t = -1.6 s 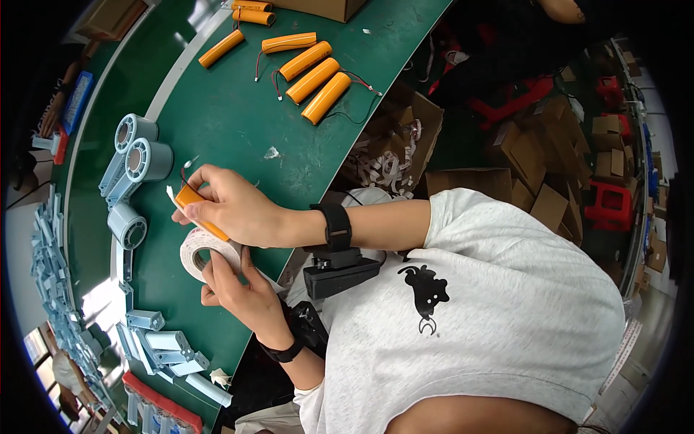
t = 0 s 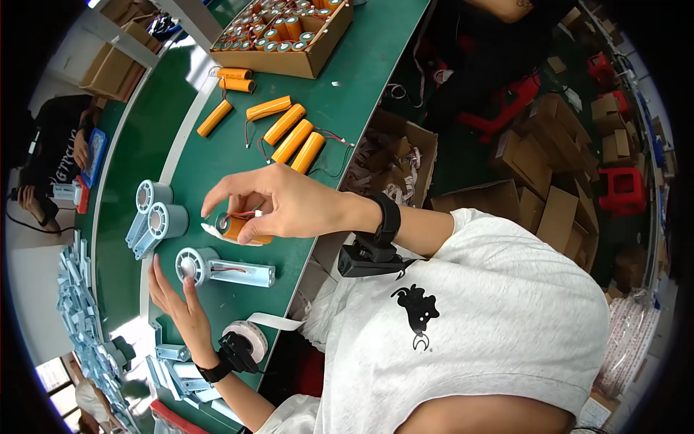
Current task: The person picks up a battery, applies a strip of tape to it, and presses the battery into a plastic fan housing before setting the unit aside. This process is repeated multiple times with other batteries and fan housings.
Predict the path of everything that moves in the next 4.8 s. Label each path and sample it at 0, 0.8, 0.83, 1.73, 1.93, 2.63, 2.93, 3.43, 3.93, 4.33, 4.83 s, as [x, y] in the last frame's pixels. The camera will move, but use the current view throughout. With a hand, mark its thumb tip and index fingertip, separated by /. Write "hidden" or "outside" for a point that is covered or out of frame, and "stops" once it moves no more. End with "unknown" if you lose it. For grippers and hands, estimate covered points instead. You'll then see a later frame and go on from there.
white tape roll: [246, 340] [246, 340] [246, 340] [246, 340] [246, 340] [246, 340] [243, 341] [256, 288] [245, 273] [189, 280] [208, 257]
orange battery with wires: [243, 229] [231, 262] [233, 266] [239, 265] [240, 265] [127, 180] hidden hidden hidden hidden hidden
orange battery with wires: [215, 118] [215, 118] [215, 118] [215, 118] [215, 118] [215, 118] [201, 113] [176, 104] [302, 215] [282, 185] [210, 241]
light blue fan housing: [220, 269] [211, 273] [211, 274] [200, 288] [199, 291] [101, 192] [126, 145] [192, 49] stops
left hand: [186, 276]/[167, 267] [223, 273]/[211, 272] [222, 272]/[211, 272] [200, 260]/[196, 266] [200, 262]/[198, 269] [158, 337]/[102, 313] [230, 341]/[201, 319] [209, 318]/[198, 310] [265, 270]/[241, 274] [216, 270]/[192, 264] [243, 262]/[210, 259]
right hand: [240, 241]/[214, 225] [244, 269]/[232, 260] [244, 270]/[233, 262] [248, 260]/[243, 258] [253, 259]/[246, 257] [117, 190]/[123, 188] [146, 133]/[147, 128] [193, 107]/[194, 97] [281, 255]/[283, 246] [271, 221]/[280, 215] [222, 251]/[221, 237]

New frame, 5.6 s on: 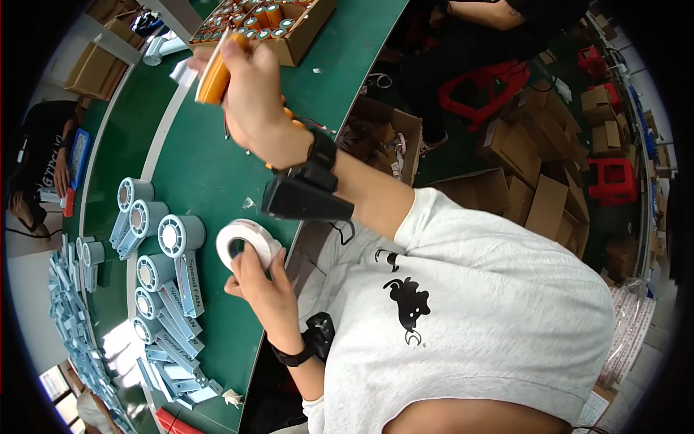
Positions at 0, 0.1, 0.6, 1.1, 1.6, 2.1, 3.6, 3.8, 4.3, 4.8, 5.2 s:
white tape roll: [247, 246] [229, 235] [333, 243] [333, 243] [333, 243] [333, 243] [333, 243] [333, 243] [340, 245] [247, 283] [158, 320]
orange battery with wires: [218, 71] [201, 78] [199, 189] [222, 211] [241, 223] [220, 278] [121, 146] [133, 125] hidden hidden hidden
orange battery with wires: [245, 99] [245, 99] [245, 99] [245, 99] [245, 99] [245, 99] hidden hidden [295, 18] [334, 242] [259, 232]
light blue fan housing: [182, 252] [182, 252] [181, 243] [229, 284] [224, 281] [203, 291] [105, 162] [142, 100] stops
left hand: [271, 248]/[249, 240] [252, 240]/[235, 232] [167, 230]/[155, 211] [200, 277]/[173, 263] [221, 304]/[205, 281] [213, 289]/[206, 278] [294, 283]/[289, 261] [306, 290]/[318, 269] [337, 268]/[337, 251] [278, 277]/[248, 277] [179, 306]/[146, 308]
right hand: [228, 46]/[222, 50] [208, 40]/[205, 40] [200, 211]/[190, 185] [213, 215]/[197, 202] [229, 230]/[208, 210] [242, 280]/[229, 271] [129, 135]/[129, 129] [219, 104]/[218, 90] outside [298, 284]/[305, 262] [249, 247]/[255, 225]

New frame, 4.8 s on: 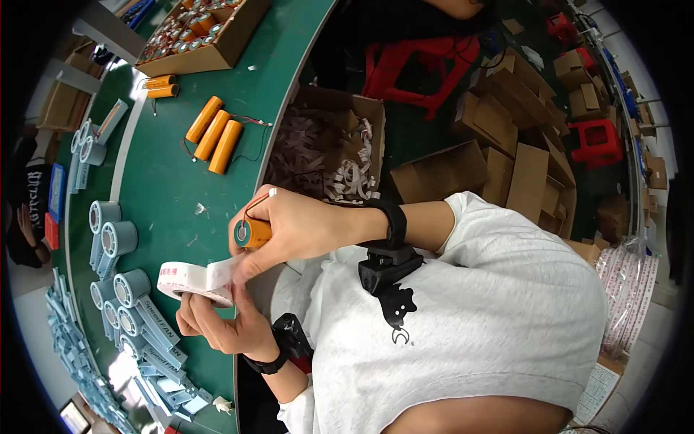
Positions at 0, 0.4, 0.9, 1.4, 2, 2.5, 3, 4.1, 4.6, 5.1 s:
white tape roll: [195, 284] [128, 329] [138, 293] [150, 274] [162, 219] [153, 223] stops
orange battery with wires: [253, 232] [182, 231] [122, 277] [130, 236] [123, 130] [149, 257] [156, 272] [174, 267] [142, 269] [90, 164]
light blue fan housing: [142, 302] [142, 302] [142, 302] [142, 302] [142, 302] [179, 277] [167, 275] [154, 286] [111, 287] [72, 172]
left hand: [234, 277]/[202, 279] [150, 315]/[122, 320] [177, 291]/[152, 288] [181, 261]/[163, 263] [167, 236]/[156, 220] [174, 286]/[145, 272] [189, 285]/[175, 271] [181, 290]/[155, 270] [137, 294]/[114, 268] [165, 260]/[138, 241]
right hand: [241, 280]/[250, 258] [195, 248]/[202, 227] [147, 286]/[138, 269] [127, 223]/[125, 216] [136, 106]/[137, 94] [176, 267]/[156, 259] [187, 273]/[171, 266] [182, 269]/[174, 267] [157, 262]/[148, 256] [93, 166]/[96, 172]

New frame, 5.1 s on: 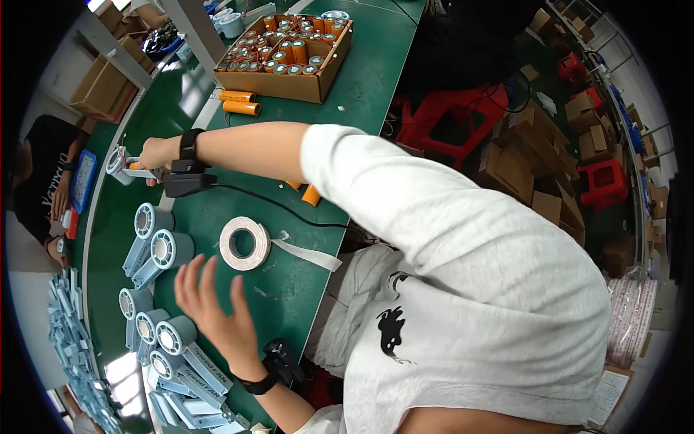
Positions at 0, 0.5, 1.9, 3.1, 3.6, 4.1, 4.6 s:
white tape roll: [244, 243] [231, 266] [222, 316] [238, 298] [242, 299] [238, 348] [238, 343]
orange battery with wires: [138, 166] [158, 140] [158, 140] hidden hidden hidden hidden
orange battery with wires: [241, 107] hidden [221, 290] [242, 276] [234, 261] [130, 271] [237, 266]
light blue fan housing: [129, 167] [200, 85] [200, 85] [200, 85] [200, 85] hidden hidden
light blue fan housing: [167, 255] [167, 255] [167, 255] [167, 255] [167, 255] [165, 235] [208, 259]
left hand: [233, 282]/[208, 259] [257, 277]/[237, 268] [236, 323]/[217, 307] [264, 297]/[243, 291] [266, 298]/[245, 296] [256, 350]/[234, 342] [190, 312]/[135, 292]
right hand: [139, 169]/[140, 176] [228, 125]/[227, 116] [224, 301]/[224, 284] [250, 285]/[255, 273] [220, 251]/[213, 246] [142, 284]/[135, 269] [244, 263]/[245, 258]

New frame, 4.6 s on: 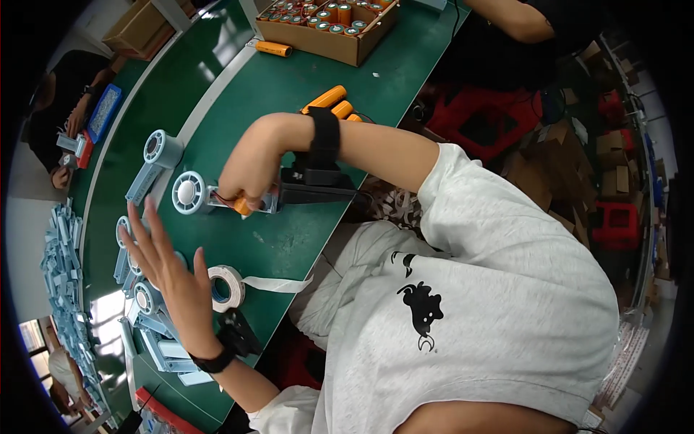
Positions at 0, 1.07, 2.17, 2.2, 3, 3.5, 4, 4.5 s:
orange battery with wires: [243, 205] [241, 156] [224, 189] [223, 189] [239, 183] [204, 120] [183, 77] [183, 77]
orange battery with wires: [272, 48] [272, 48] [272, 48] [272, 48] [272, 48] [272, 48] [268, 101] [269, 212]
light blue fan housing: [215, 195] [235, 183] [211, 197] [211, 197] [223, 184] [148, 88] [218, 19] [218, 19]
left hand: [184, 243]/[132, 210] [218, 202]/[216, 188] [212, 204]/[195, 178] [214, 206]/[193, 176] [221, 203]/[203, 169] [205, 197]/[157, 169] [200, 238]/[173, 215] [238, 290]/[219, 284]
right hand: [251, 203]/[253, 200] [244, 170]/[232, 159] [239, 189]/[229, 192] [240, 189]/[231, 192] [240, 182]/[228, 179] [156, 99]/[166, 102] [253, 59]/[251, 56] [239, 225]/[233, 203]

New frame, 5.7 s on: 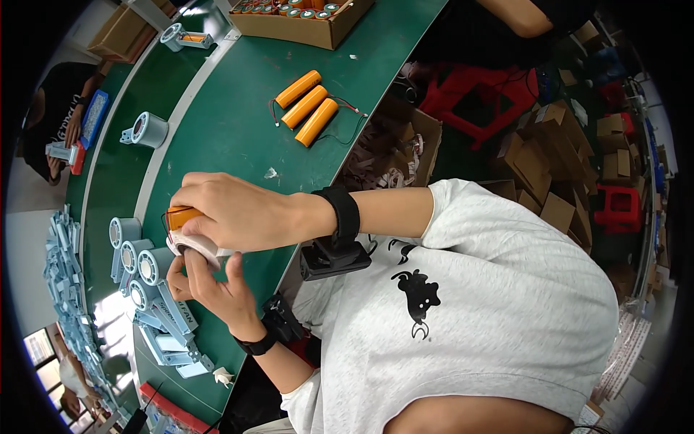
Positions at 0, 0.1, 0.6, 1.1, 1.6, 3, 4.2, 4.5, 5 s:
white tape roll: [195, 248] [196, 254] [202, 229] [185, 269] [199, 268] stops
orange battery with wires: [184, 217] [187, 207] [196, 181] [167, 121] [155, 87] [227, 154] [242, 174] [246, 179] [226, 173]
light blue fan housing: [145, 131] [145, 131] [145, 131] [148, 125] [168, 113] [224, 184] [205, 196] [225, 186] [211, 188]
left hand: [228, 246]/[206, 249] [220, 243]/[205, 252] [228, 242]/[214, 233] [209, 280]/[200, 281] [179, 110]/[148, 119] [205, 194]/[199, 183] [188, 176]/[192, 162] [190, 175]/[194, 162] [196, 176]/[196, 165]
right hand: [189, 233]/[185, 223] [186, 220]/[181, 209] [181, 182]/[182, 171] [125, 114]/[128, 112] [149, 97]/[160, 92] [222, 162]/[223, 143] [230, 187]/[220, 187] [245, 182]/[234, 159] [235, 200]/[224, 175]

